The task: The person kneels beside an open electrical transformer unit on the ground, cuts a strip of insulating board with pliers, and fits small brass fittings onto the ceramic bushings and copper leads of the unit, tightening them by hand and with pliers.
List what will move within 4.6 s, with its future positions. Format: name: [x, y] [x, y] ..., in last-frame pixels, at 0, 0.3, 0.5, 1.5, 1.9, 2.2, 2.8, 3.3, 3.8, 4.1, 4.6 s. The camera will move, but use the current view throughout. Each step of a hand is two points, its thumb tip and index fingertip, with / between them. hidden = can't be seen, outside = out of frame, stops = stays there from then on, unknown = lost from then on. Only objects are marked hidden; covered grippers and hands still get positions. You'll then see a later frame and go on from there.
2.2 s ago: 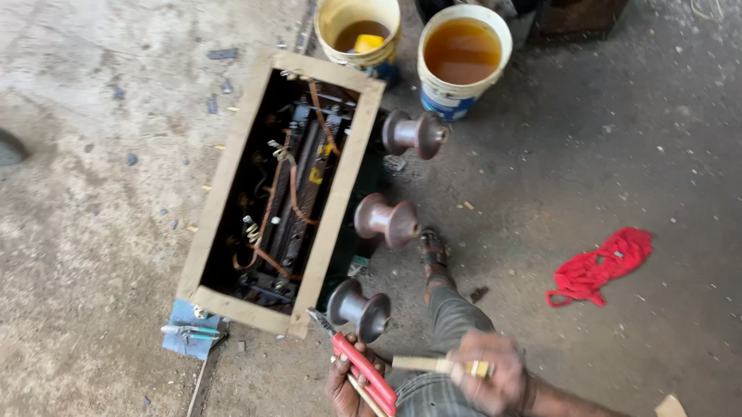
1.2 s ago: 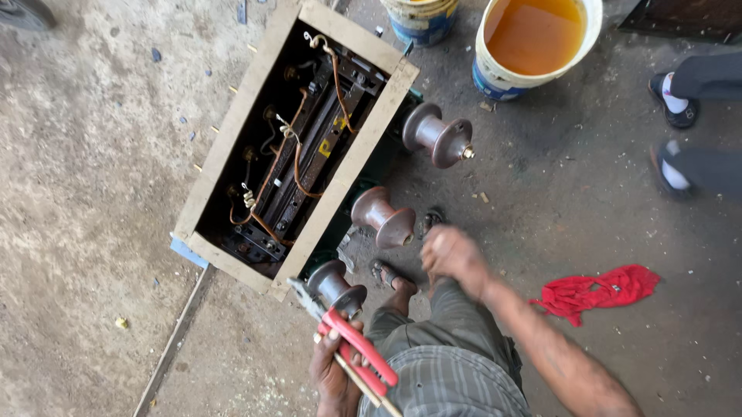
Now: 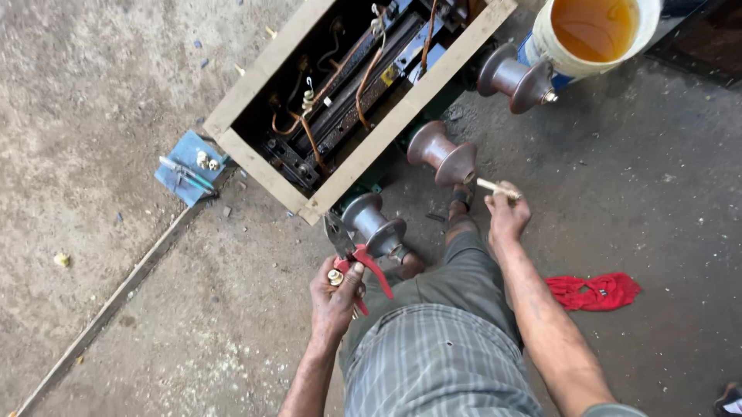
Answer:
red-handled pliers: [354, 257] [339, 265] [350, 263] [478, 291] [514, 299] [523, 279] [572, 135] [589, 118] [665, 93] [619, 84] outside
brass terminal rod: [550, 97] [550, 97] [550, 97] [550, 97] [550, 97] [550, 97] [551, 98] [567, 96] [588, 104] [474, 119] [441, 98]
brass terminal rod: [497, 189] [484, 185] [475, 181] stops
brass terminal rod: [337, 280] [333, 294] [338, 288] [414, 267] [391, 254] [395, 249] stops
left hand: [359, 266]/[357, 262] [345, 271]/[344, 265] [356, 272]/[353, 270] [445, 302]/[432, 292] [413, 264]/[414, 254] [412, 259]/[411, 245] [492, 190]/[476, 180] [551, 159]/[536, 151] [605, 98]/[600, 84] [494, 101]/[481, 100] [454, 71]/[432, 72]
right hand: [495, 177]/[501, 167] [474, 171]/[481, 159] [462, 177]/[494, 157] [460, 256]/[452, 250] [502, 263]/[487, 249] [515, 247]/[502, 233] [570, 82]/[568, 83] [582, 75]/[583, 77] [648, 55]/[629, 51] [617, 87]/[596, 60] outside

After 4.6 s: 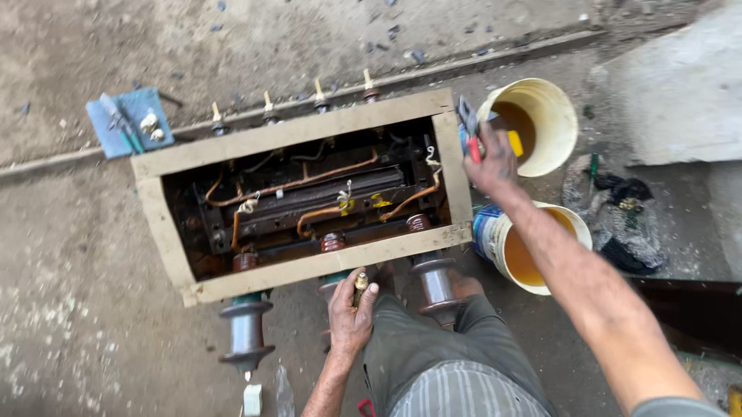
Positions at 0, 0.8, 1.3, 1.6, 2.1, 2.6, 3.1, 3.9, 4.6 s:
red-handled pliers: [471, 133] [436, 104] [435, 109] [440, 113] stops
brass terminal rod: [361, 284] [408, 286] [382, 289] [433, 282] [475, 303] [436, 312] [434, 304] [430, 294] [438, 276]
left hand: [375, 285]/[362, 267] [424, 288]/[406, 273] [399, 291]/[381, 274] [443, 291]/[431, 265] [474, 314]/[468, 303] [436, 312]/[434, 320] [433, 310]/[433, 298] [431, 285]/[439, 294] [432, 280]/[437, 281]
right hand: [461, 143]/[476, 100] [425, 105]/[438, 65] [421, 109]/[442, 73] [458, 255]/[452, 243] [479, 299]/[469, 293] [462, 312]/[453, 302] [459, 305]/[449, 295] [462, 290]/[452, 280] [463, 275]/[454, 266]

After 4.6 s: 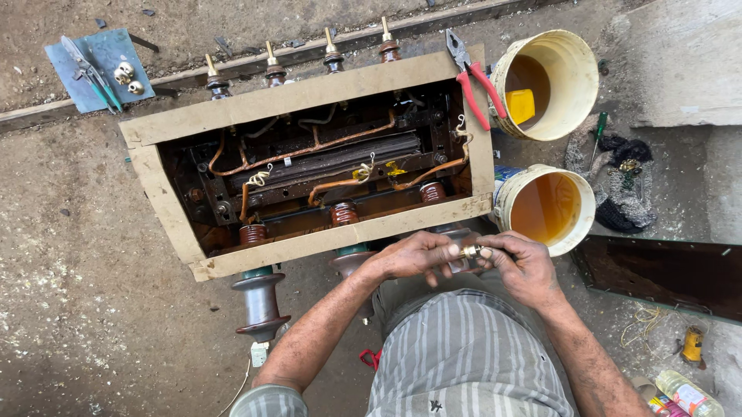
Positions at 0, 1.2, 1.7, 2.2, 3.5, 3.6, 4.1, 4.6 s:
brass terminal rod: [464, 253] [437, 162] [416, 197] [407, 201] [391, 204] [397, 214] [379, 230] [377, 231]
copper lead with coiled end: [444, 166] [456, 178] [439, 210] [429, 214] [408, 198] [400, 202] [389, 196] [385, 194]
left hand: [458, 257]/[459, 256] [459, 155]/[464, 160] [434, 199]/[440, 200] [428, 205]/[435, 202] [408, 204]/[404, 200] [398, 216]/[399, 209] [374, 232]/[383, 238] [375, 233]/[380, 236]
right hand: [489, 252]/[479, 242] [499, 168]/[495, 159] [446, 195]/[439, 186] [430, 202]/[426, 191] [402, 188]/[400, 178] [396, 191]/[393, 181] [377, 213]/[371, 201] [373, 209]/[371, 202]

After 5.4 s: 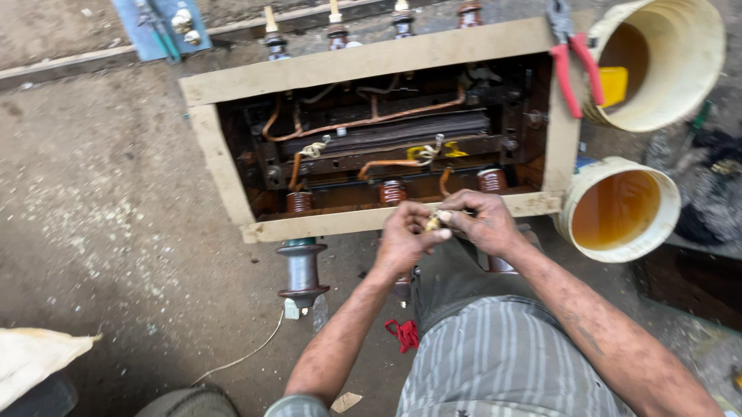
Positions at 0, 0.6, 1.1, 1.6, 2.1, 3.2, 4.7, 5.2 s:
red-handled pliers: [570, 50] [570, 50] [570, 50] [570, 50] [570, 50] [570, 50] [567, 44] [600, 114]
brass terminal rod: [431, 225] [423, 254] [430, 246] [433, 242] [437, 255] [433, 242] [476, 230] [470, 230]
copper lead with coiled end: [445, 185] [443, 187] [443, 186] [444, 186] [443, 187] [446, 183] [471, 192] [469, 188]
left hand: [447, 230]/[431, 218] [445, 234]/[431, 219] [458, 238]/[446, 220] [466, 240]/[452, 226] [472, 240]/[474, 240] [445, 217]/[458, 219] [490, 228]/[504, 230] [488, 243]/[491, 229]
right hand: [437, 211]/[431, 206] [431, 216]/[429, 214] [429, 221]/[426, 216] [432, 223]/[428, 218] [433, 218]/[431, 215] [440, 207]/[438, 203] [550, 72]/[567, 52] [565, 150]/[563, 140]

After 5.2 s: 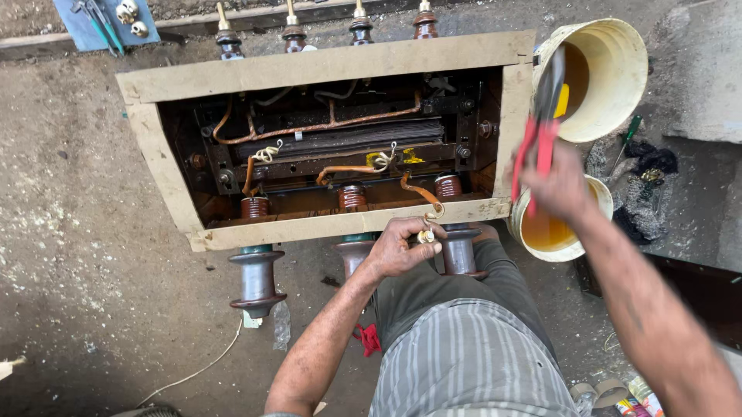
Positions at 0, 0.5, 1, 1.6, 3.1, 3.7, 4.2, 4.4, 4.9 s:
red-handled pliers: [541, 127] [466, 248] [460, 254] [459, 263] [466, 269] [522, 204] [535, 216] [544, 241] [534, 230]
brass terminal rod: [425, 236] [423, 238] [416, 245] [422, 264] [431, 242] [433, 241] [456, 244] [450, 233] [454, 227]
copper lead with coiled end: [424, 195] [426, 197] [422, 202] [417, 210] [410, 205] [409, 203] [424, 203] [429, 201] [432, 199]
left hand: [442, 249]/[445, 235] [438, 259]/[447, 248] [429, 276]/[435, 262] [435, 303]/[423, 288] [445, 256]/[441, 252] [456, 247]/[446, 239] [493, 240]/[480, 228] [494, 238]/[477, 215] [406, 226]/[399, 218]
right hand: [511, 160]/[509, 151] [475, 274]/[482, 264] [477, 270]/[476, 252] [471, 270]/[446, 217] [477, 296]/[479, 262] [493, 215]/[525, 172] [504, 223]/[537, 186] [515, 245]/[551, 207] [502, 231]/[550, 204]

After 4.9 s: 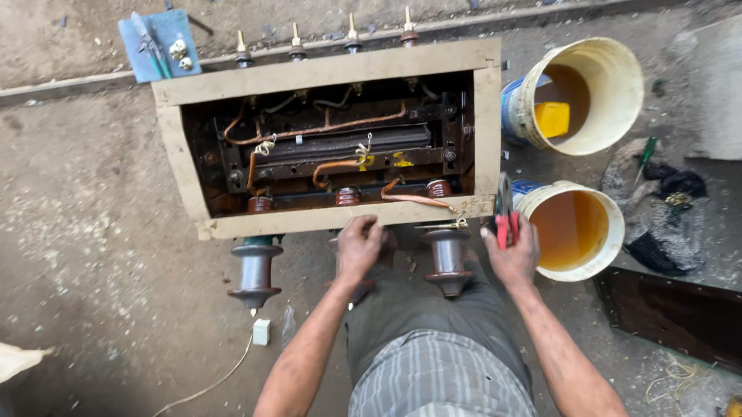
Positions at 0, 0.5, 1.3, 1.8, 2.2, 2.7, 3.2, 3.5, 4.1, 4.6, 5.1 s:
red-handled pliers: [506, 215] [485, 76] [486, 94] stops
brass terminal rod: [350, 306] [350, 306] [350, 306] [346, 307] [344, 309] [342, 343] [317, 347] [304, 341] [346, 343] [365, 341] [372, 338]
left hand: [384, 212]/[378, 206] [301, 301]/[299, 297] [267, 295]/[267, 292] [168, 274]/[171, 269] [248, 296]/[248, 292] [327, 372]/[342, 349] [293, 367]/[297, 354] [279, 365]/[283, 351] [329, 364]/[338, 352] [356, 363]/[358, 344] [364, 358]/[361, 342]
right hand: [473, 215]/[518, 188] [455, 92]/[505, 57] [397, 247]/[417, 226] [332, 291]/[349, 288] [337, 295]/[344, 295] [344, 347]/[350, 347] [329, 354]/[330, 344] [315, 347]/[315, 339] [360, 350]/[356, 342] [376, 342]/[368, 335] [385, 344]/[380, 337]

